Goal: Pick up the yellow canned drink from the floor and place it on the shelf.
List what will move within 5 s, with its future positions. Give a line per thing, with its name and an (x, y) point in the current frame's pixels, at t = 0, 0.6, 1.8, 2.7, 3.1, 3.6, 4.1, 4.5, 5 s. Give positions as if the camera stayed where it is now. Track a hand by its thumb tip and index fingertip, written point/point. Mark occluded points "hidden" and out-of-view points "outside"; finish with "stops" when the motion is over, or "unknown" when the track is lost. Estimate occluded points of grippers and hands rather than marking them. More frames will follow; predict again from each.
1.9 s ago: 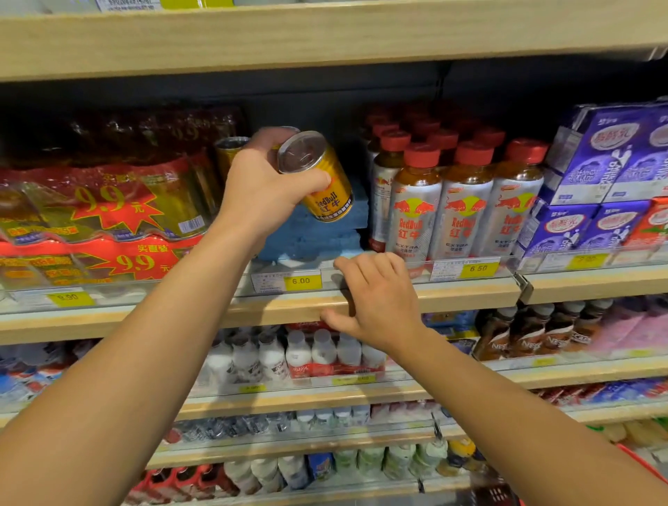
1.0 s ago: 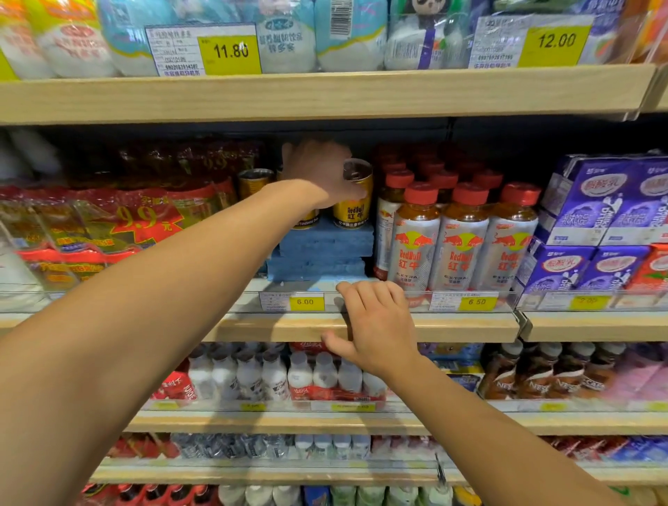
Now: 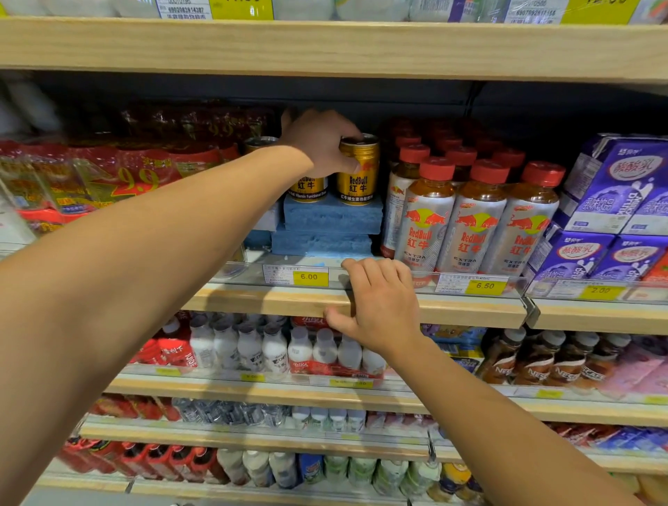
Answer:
left hand: (363, 165)/(360, 148) (345, 200)/(341, 162) outside outside outside outside outside outside outside
right hand: (329, 306)/(350, 269) (322, 309)/(335, 263) outside outside outside outside/(167, 505) outside outside outside

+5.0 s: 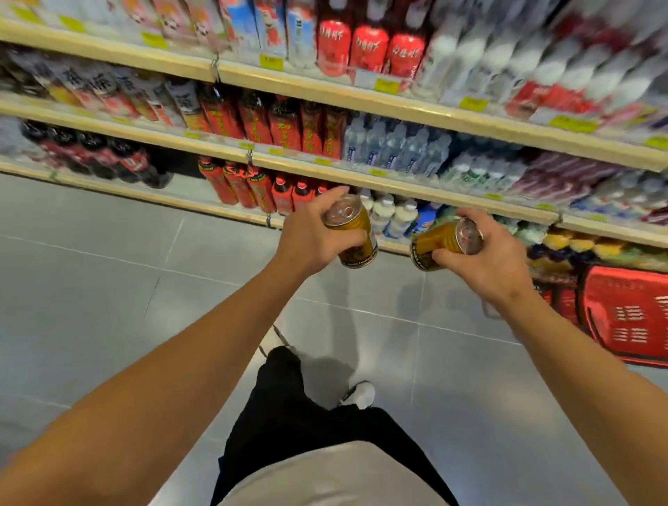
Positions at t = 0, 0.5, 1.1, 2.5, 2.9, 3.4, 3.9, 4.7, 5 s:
gold Red Bull can: (351, 231) (520, 90) outside outside outside outside outside outside outside
gold Red Bull can: (445, 243) (662, 135) outside outside outside outside outside stops
left hand: (365, 235)/(348, 188) (575, 50)/outside outside outside outside outside outside outside outside
right hand: (434, 251)/(455, 211) (662, 126)/outside outside outside outside outside outside outside outside

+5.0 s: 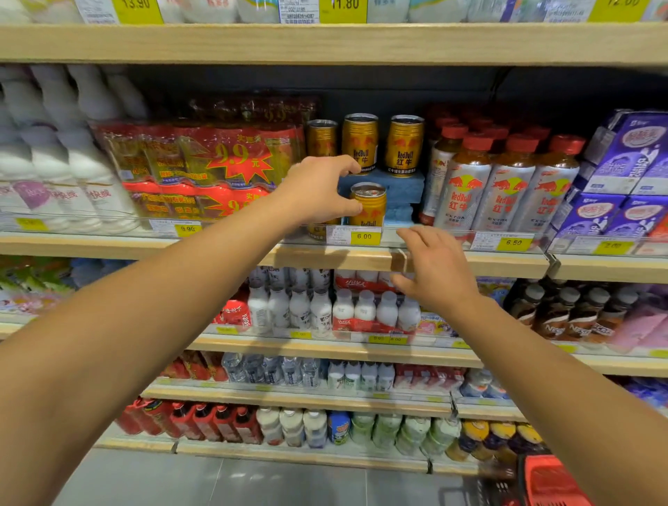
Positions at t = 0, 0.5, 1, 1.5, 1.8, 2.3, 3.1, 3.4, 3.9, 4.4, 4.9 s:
left hand: (362, 206)/(358, 166) (393, 383)/(391, 326) outside outside outside outside outside outside outside outside outside
right hand: (392, 275)/(401, 231) (427, 426)/(447, 363) outside outside outside outside outside outside outside outside outside

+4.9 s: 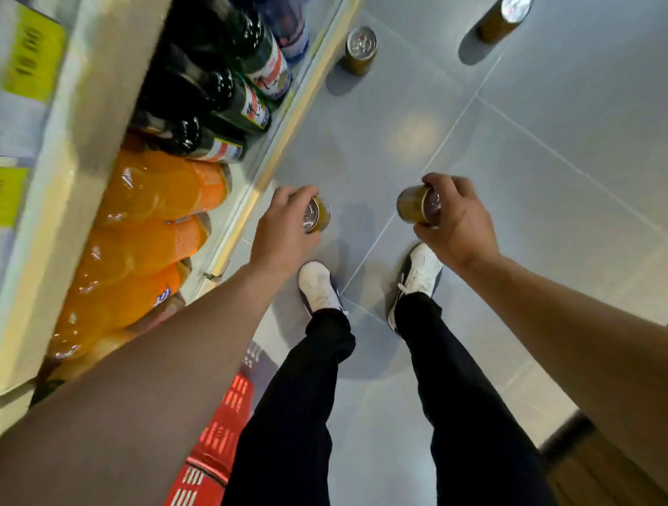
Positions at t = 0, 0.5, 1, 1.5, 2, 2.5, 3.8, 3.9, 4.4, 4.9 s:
gold Red Bull can: (315, 214) outside hidden hidden hidden hidden hidden hidden hidden hidden
gold Red Bull can: (420, 206) outside hidden hidden hidden hidden hidden hidden hidden hidden
left hand: (313, 237)/(314, 193) outside unknown
right hand: (423, 229)/(430, 179) outside unknown

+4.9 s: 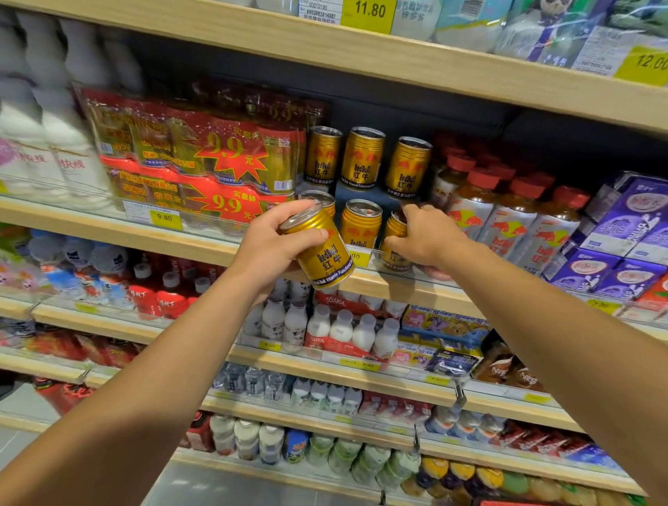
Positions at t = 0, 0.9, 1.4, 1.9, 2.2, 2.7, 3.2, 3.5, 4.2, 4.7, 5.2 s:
gold Red Bull can: (317, 246) (318, 253) (339, 238) (413, 188) (428, 185) (425, 192) (426, 191) (428, 192) (465, 211) hidden hidden
left hand: (323, 230)/(317, 201) (324, 236)/(317, 209) (345, 223)/(340, 196) (431, 180)/(416, 141) (446, 181)/(435, 147) (444, 189)/(433, 151) (442, 191)/(429, 152) (436, 184)/(416, 143) (559, 446)/(534, 377) outside outside
right hand: (387, 236)/(403, 207) (404, 248)/(395, 206) (407, 232)/(407, 191) (461, 209)/(486, 162) (456, 218)/(481, 169) (462, 214)/(483, 167) (464, 211)/(483, 165) (466, 213)/(486, 168) (571, 476)/(598, 421) outside outside

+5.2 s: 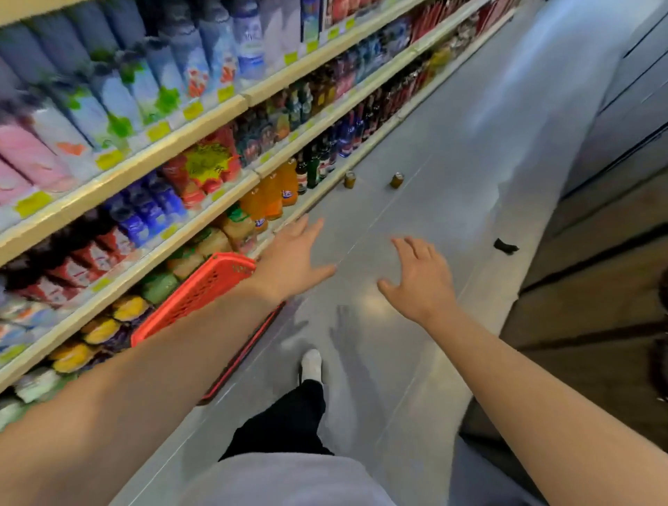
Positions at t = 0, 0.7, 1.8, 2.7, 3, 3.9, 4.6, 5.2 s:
gold Red Bull can: (350, 179) (350, 179) (350, 179) (350, 179) (350, 179) (376, 152) (422, 169) (433, 301)
gold Red Bull can: (397, 180) (397, 180) (397, 180) (390, 179) (375, 178) (399, 144) (447, 122) (433, 212)
left hand: (337, 266)/(320, 215) (433, 142)/(418, 116) (394, 147)/(382, 136) (363, 181)/(353, 170) (359, 182)/(351, 169) (384, 151)/(374, 141) (439, 158)/(413, 155) (460, 276)/(431, 298)
right hand: (380, 277)/(397, 239) (465, 153)/(475, 135) (411, 153)/(414, 147) (391, 182)/(388, 173) (377, 182)/(374, 172) (402, 149)/(398, 138) (455, 129)/(435, 117) (445, 219)/(413, 209)

